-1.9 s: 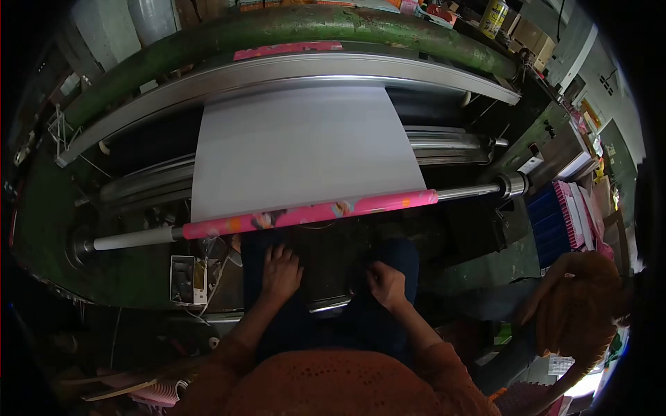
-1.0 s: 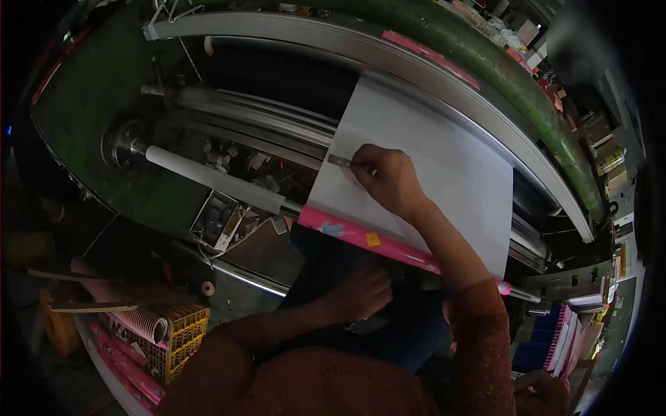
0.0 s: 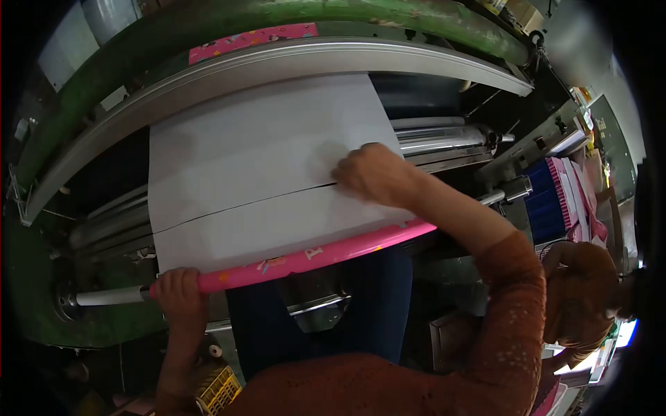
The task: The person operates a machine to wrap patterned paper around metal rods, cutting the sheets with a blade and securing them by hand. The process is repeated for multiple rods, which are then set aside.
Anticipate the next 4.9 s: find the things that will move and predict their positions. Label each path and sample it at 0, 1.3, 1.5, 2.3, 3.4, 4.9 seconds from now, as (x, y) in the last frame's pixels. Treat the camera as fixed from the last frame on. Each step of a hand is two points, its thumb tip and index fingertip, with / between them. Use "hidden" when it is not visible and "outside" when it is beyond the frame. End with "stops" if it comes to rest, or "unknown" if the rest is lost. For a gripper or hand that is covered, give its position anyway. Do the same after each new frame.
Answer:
small metal cutting blade: hidden (397, 3) outside stops
pink patterned paper roll: (302, 261) (560, 352) (560, 352) (560, 352) hidden hidden
pink patterned paper roll: hidden hidden hidden hidden (281, 247) (303, 253)
white-backed wrapping paper sheet: (271, 154) (271, 154) (271, 154) (268, 177) (259, 161) (269, 165)
left hand: (205, 284)/(194, 271) (329, 279)/(328, 272) (253, 262)/(250, 253) (195, 293)/(197, 283) (276, 277)/(252, 256) (299, 244)/(280, 210)
right hand: (347, 182)/(348, 179) (404, 12)/(403, 19) outside/(338, 13) (418, 239)/(418, 242) (316, 258)/(323, 242) (314, 195)/(328, 151)

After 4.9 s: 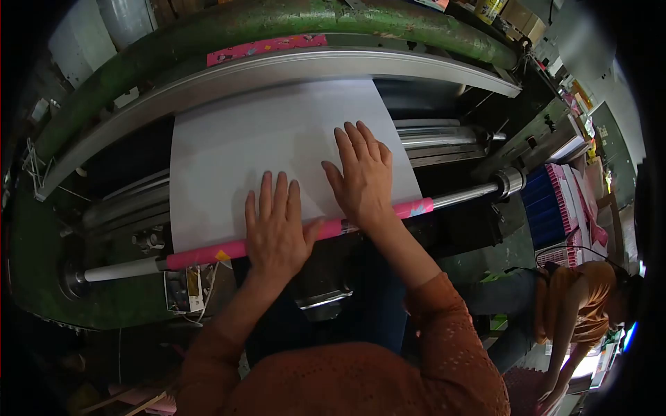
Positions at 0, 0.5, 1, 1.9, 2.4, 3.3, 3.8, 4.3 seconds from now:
small metal cutting blade: (354, 4) (354, 4) (277, 138) (360, 272) (346, 280) hidden hidden (459, 203)
pink patterned paper roll: (312, 233) (292, 230) (292, 230) (292, 230) (292, 230) (198, 251) (320, 227) (508, 194)
left hand: (311, 217)/(297, 185) (291, 279)/(283, 263) (289, 278)/(290, 273) (296, 274)/(289, 268) (296, 273)/(289, 269) (241, 261)/(222, 244) (230, 259)/(220, 242) (419, 208)/(419, 202)
right hand: (326, 174)/(338, 138) (352, 92)/(357, 86) (295, 148)/(294, 154) (368, 276)/(369, 273) (357, 279)/(358, 278) (184, 205)/(184, 202) (407, 161)/(411, 158) (466, 213)/(469, 211)

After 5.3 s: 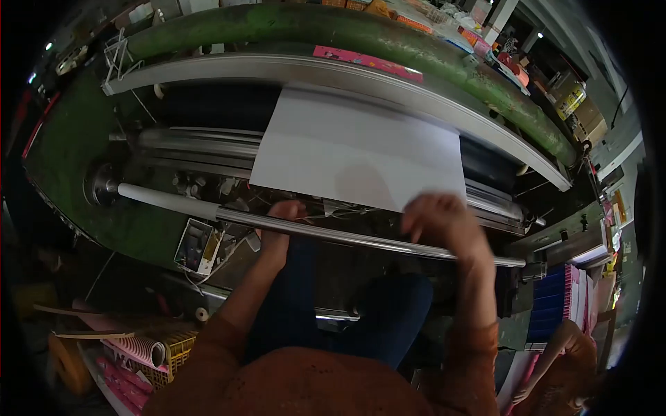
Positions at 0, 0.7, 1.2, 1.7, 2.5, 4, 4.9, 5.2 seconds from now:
small metal cutting blade: (468, 59) (468, 59) (468, 59) (468, 59) (468, 59) (468, 59) (372, 276) hidden
pink patterned paper roll: hidden hidden hidden (352, 222) (354, 243) (359, 241) (356, 235) (356, 235)
white-backed wrapping paper sheet: (364, 149) (363, 168) (364, 182) (364, 152) (362, 168) (366, 170) (366, 163) (366, 163)
left hand: (297, 209)/(299, 206) (264, 233)/(267, 231) (248, 254)/(249, 247) (343, 262)/(348, 242) (367, 235)/(346, 224) (372, 282)/(378, 269) (361, 274)/(363, 267) (368, 279)/(366, 268)
right hand: (413, 206)/(406, 214) (449, 263)/(447, 265) (462, 293)/(467, 290) (456, 225)/(457, 221) (397, 233)/(407, 235) (417, 225)/(431, 205) (360, 288)/(364, 286) (399, 293)/(402, 291)

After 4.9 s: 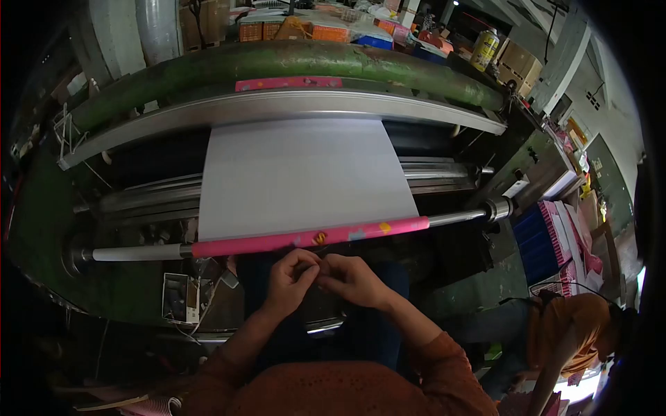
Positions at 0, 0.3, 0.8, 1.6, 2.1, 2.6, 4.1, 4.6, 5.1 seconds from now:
small metal cutting blade: (318, 264) hidden hidden (211, 201) (203, 202) hidden (360, 50) stops
pink patterned paper roll: (312, 238) (312, 238) (312, 238) (312, 238) (287, 246) (319, 246) (516, 350) stops
left hand: (314, 268)/(315, 261) (331, 274)/(326, 265) (303, 285)/(297, 280) (312, 290)/(307, 281) (255, 261)/(237, 247) (242, 260)/(234, 240) (286, 253)/(284, 249) (231, 246)/(233, 242) (220, 269)/(223, 262)
right hand: (320, 281)/(323, 279) (368, 279)/(370, 277) (369, 286)/(371, 284) (222, 199)/(225, 198) (213, 200)/(214, 197) (355, 192)/(354, 189) (350, 84)/(343, 92) (399, 222)/(397, 221) (413, 244)/(414, 243)

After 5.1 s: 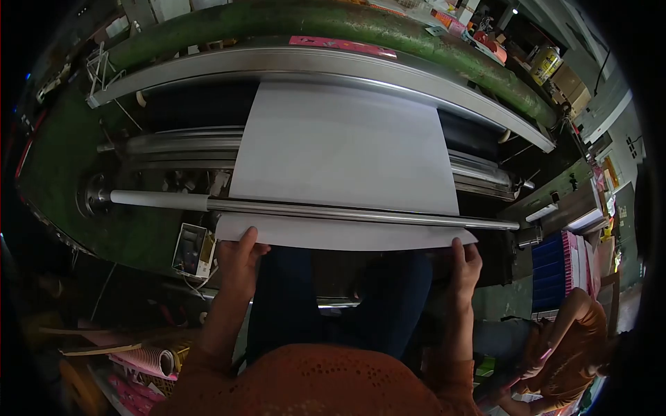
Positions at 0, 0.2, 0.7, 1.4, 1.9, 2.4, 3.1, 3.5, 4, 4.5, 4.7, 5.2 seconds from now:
small metal cutting blade: (437, 32) (437, 32) (437, 32) (437, 32) (437, 32) (437, 32) (434, 32) (347, 146) hidden hidden hidden (249, 156)
pink patterned paper roll: hidden hidden (339, 211) (345, 223) (352, 225) (357, 222) (346, 215) stops
white-backed wrapping paper sheet: (347, 158) (345, 152) (344, 140) (345, 147) (345, 151) (349, 149) (348, 141) stops
left hand: (249, 228)/(253, 220) (246, 221)/(250, 215) (336, 220)/(329, 197) (341, 203)/(323, 200) (365, 214)/(357, 187) (375, 225)/(368, 195) (309, 262)/(304, 251) (320, 257)/(319, 255) (342, 256)/(333, 242) (329, 264)/(320, 257) (330, 263)/(320, 258) (335, 270)/(325, 260)
right hand: (452, 240)/(451, 239) (450, 242)/(457, 236) (427, 201)/(432, 193) (382, 202)/(393, 206) (383, 150)/(395, 122) (393, 171)/(411, 144) (437, 36)/(433, 51) (359, 161)/(358, 159) (383, 277)/(384, 274) (384, 280)/(385, 278) (384, 281)/(385, 279) (263, 157)/(262, 154)

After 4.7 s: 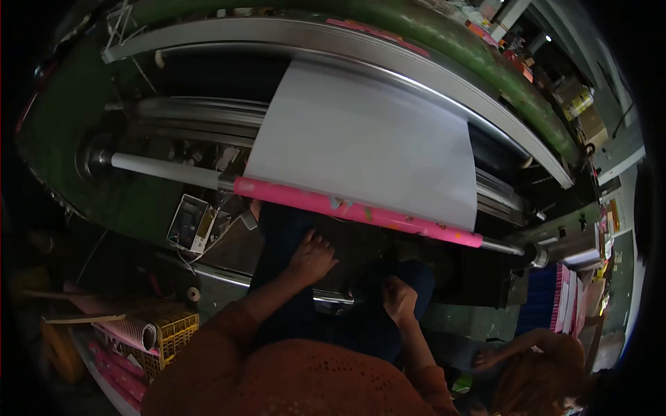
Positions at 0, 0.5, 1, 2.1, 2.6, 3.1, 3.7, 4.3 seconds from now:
small metal cutting blade: hidden (272, 136) (260, 133) (492, 233) (541, 256) (491, 49) stops
pink patterned paper roll: (361, 213) (361, 213) (344, 214) (460, 238) (554, 255) (552, 346) (552, 346) hidden
left hand: (335, 261)/(326, 254) (344, 272)/(335, 260) (295, 211)/(288, 196) (380, 233)/(387, 215) (513, 266)/(518, 253) (355, 234)/(352, 227) (280, 202)/(284, 199) (267, 207)/(273, 204)
right hand: (387, 287)/(387, 285) (288, 140)/(287, 137) (271, 135)/(272, 133) (492, 244)/(497, 242) (536, 263)/(536, 262) (497, 59)/(484, 59) (451, 243)/(450, 251) (473, 253)/(480, 249)

